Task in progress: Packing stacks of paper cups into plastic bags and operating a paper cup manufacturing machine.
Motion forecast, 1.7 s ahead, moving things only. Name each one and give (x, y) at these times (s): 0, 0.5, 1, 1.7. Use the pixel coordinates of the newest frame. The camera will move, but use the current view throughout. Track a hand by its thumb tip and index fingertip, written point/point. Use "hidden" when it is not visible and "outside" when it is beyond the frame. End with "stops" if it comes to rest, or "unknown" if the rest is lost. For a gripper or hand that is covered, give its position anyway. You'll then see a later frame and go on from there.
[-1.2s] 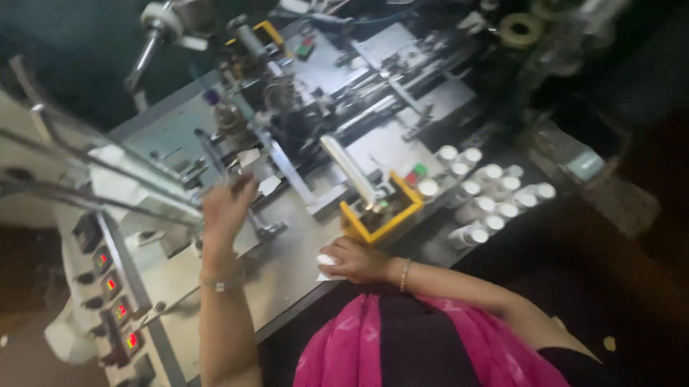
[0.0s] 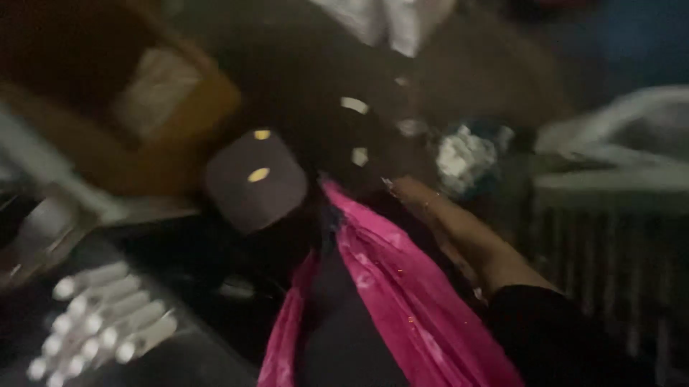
right hand: (389, 194)/(393, 196) (454, 123)/(468, 126) (428, 192)/(430, 193) (344, 213)/(337, 209)

